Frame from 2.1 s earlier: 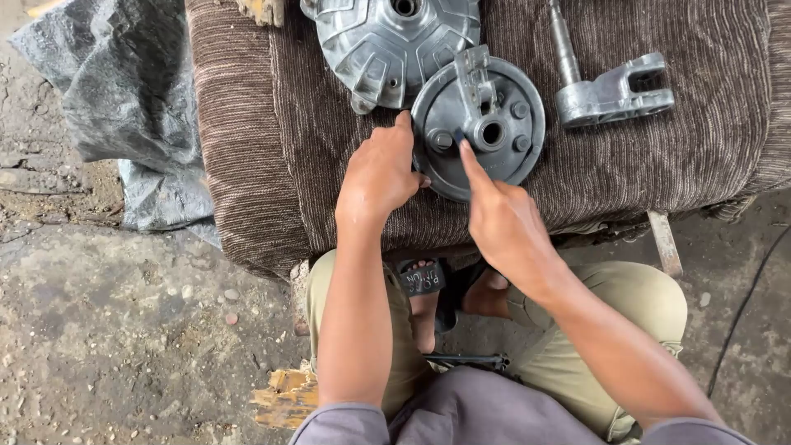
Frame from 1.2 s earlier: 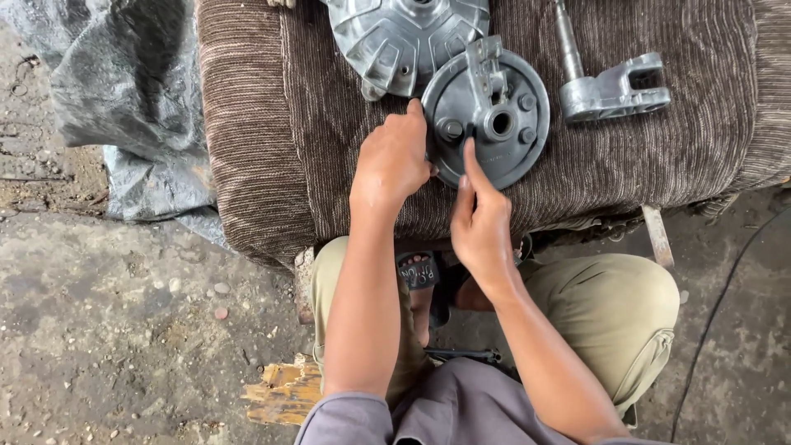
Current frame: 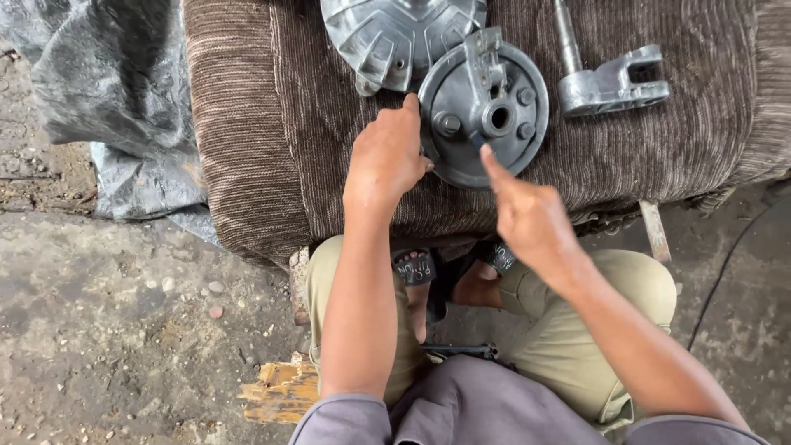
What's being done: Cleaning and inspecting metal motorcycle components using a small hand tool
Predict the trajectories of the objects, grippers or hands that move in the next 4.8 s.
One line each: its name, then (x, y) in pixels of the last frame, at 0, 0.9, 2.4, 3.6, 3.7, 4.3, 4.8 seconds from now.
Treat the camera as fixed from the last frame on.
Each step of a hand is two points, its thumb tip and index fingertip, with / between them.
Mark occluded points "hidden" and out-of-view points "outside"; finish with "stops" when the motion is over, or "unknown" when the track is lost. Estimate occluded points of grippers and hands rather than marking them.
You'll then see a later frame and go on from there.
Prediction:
small blue brush: (487, 153) (527, 169) (555, 170) (479, 185) (479, 185) (511, 176) (535, 166)
left hand: (424, 168)/(405, 104) (427, 169)/(407, 105) (432, 170)/(408, 103) (481, 169)/(472, 188) (480, 170)/(472, 189) (495, 169)/(487, 176) (422, 137)/(400, 120)
right hand: (502, 207)/(479, 177) (535, 181)/(516, 157) (551, 185)/(532, 160) unknown

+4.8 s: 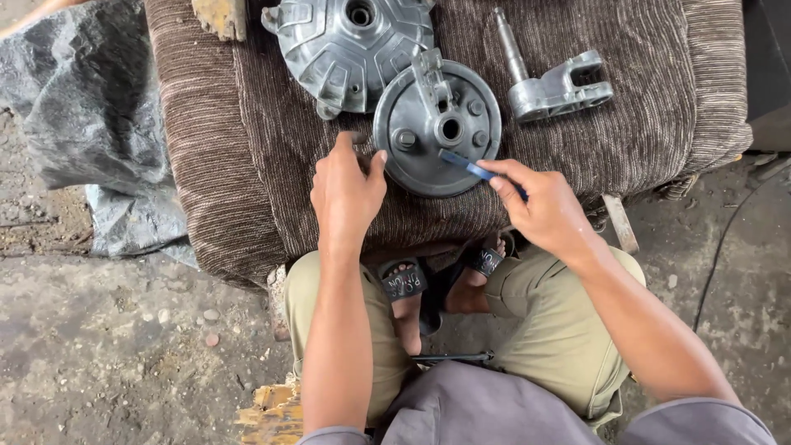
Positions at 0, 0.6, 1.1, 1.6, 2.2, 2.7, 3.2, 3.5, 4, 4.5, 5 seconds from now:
small blue brush: (486, 174) (482, 180) (484, 181) (498, 180) (465, 187) (486, 167) stops
left hand: (378, 156)/(358, 142) (378, 129)/(364, 121) (381, 127)/(367, 124) (381, 131)/(366, 126) stops
right hand: (489, 190)/(464, 178) (492, 190)/(475, 181) (489, 195)/(471, 196) (506, 186)/(490, 185) (481, 192)/(464, 188) (495, 185)/(476, 176) (486, 192)/(468, 183) (494, 190)/(475, 178) (492, 192)/(469, 178) stops

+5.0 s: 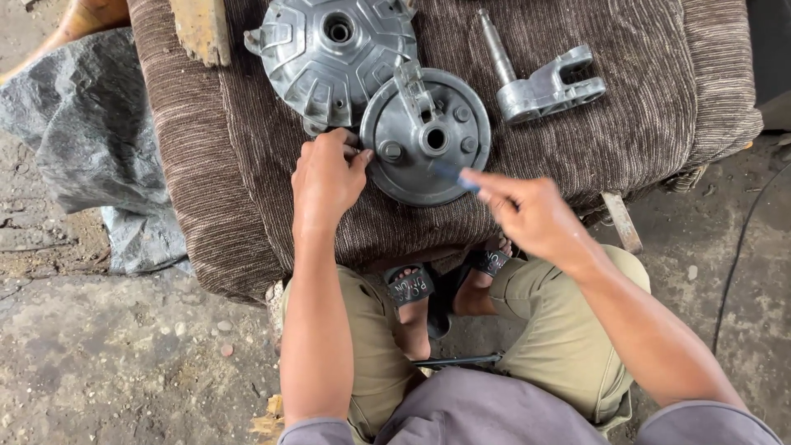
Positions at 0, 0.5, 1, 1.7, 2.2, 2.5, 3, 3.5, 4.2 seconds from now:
small blue brush: (471, 184) (472, 187) (472, 183) (464, 199) (461, 192) (473, 185) (470, 179) (463, 194) (454, 194)
left hand: (366, 153)/(355, 145) (367, 154)/(356, 146) (365, 154)/(355, 143) (365, 155)/(354, 148) (492, 276)/(487, 277) (534, 259)/(520, 275) (530, 249)/(527, 277) (507, 289)/(493, 295) (359, 99)/(354, 97)

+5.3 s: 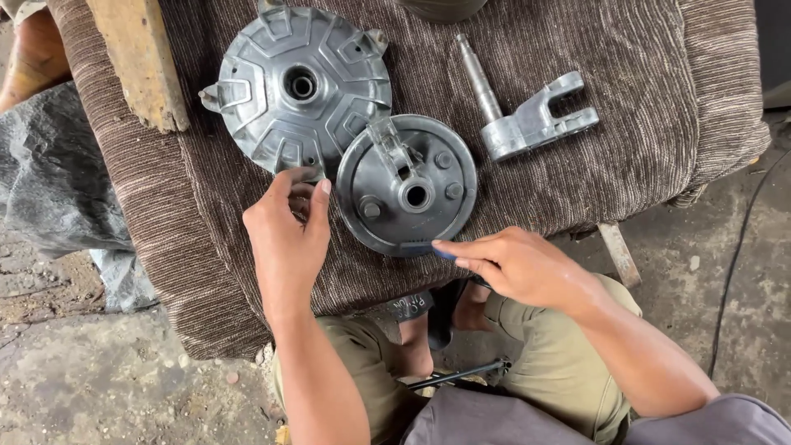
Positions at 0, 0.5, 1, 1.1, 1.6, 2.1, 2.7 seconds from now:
small blue brush: (445, 253) (448, 249) (446, 248) (445, 246) (447, 252) (447, 245) (440, 233)
left hand: (319, 180)/(314, 173) (323, 183)/(318, 174) (321, 184)/(316, 176) (321, 185)/(315, 176) (321, 185)/(314, 175) (322, 187)/(316, 180) (372, 229)/(375, 249)
right hand: (462, 254)/(441, 248) (464, 250)/(440, 240) (463, 256)/(440, 244) (462, 252)/(440, 245) (464, 260)/(441, 254) (467, 252)/(442, 240) (457, 245)/(432, 217)

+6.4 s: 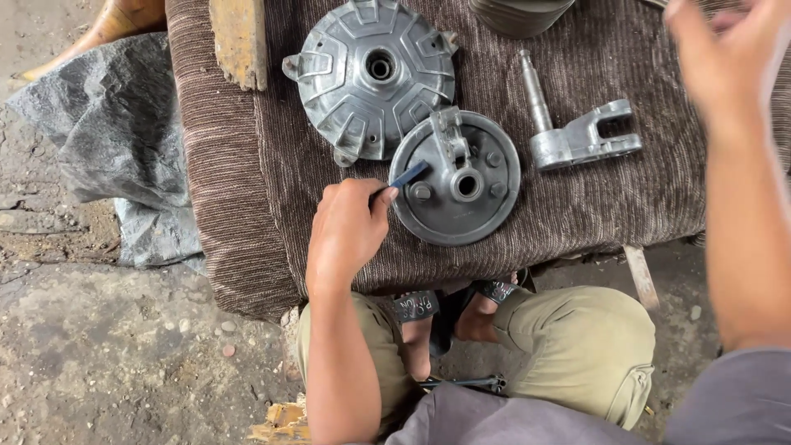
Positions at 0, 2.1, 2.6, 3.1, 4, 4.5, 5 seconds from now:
small blue brush: (391, 188) (392, 205) (392, 200) (404, 208) (505, 220) (504, 206) (504, 208)
left hand: (388, 190)/(384, 215) (381, 215)/(393, 213) (380, 206)/(392, 202) (405, 205)/(406, 203) (426, 203)/(410, 187) (426, 202)/(414, 188) (430, 209)/(415, 189)

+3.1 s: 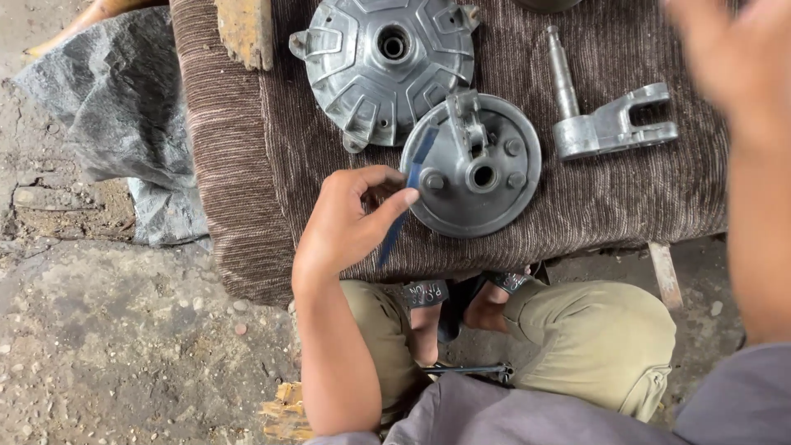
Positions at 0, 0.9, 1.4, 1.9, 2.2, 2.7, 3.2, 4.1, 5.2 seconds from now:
small blue brush: (408, 195) (516, 209) (516, 195) (516, 196) (514, 238) (511, 234) (507, 246) (507, 249) (535, 192)
left hand: (409, 192)/(411, 189) (432, 190)/(416, 172) (433, 188)/(420, 173) (436, 196)/(421, 174) (435, 183)/(419, 175) (415, 174)/(407, 174) (408, 169)/(407, 173) (408, 177)/(408, 174) (414, 188)/(407, 178)
right hand: (678, 43)/outside (520, 228)/(514, 198) (521, 208)/(515, 175) (521, 211)/(514, 181) (517, 255)/(513, 222) (510, 258)/(510, 224) (506, 266)/(502, 233) (510, 271)/(509, 241) (539, 210)/(536, 179)

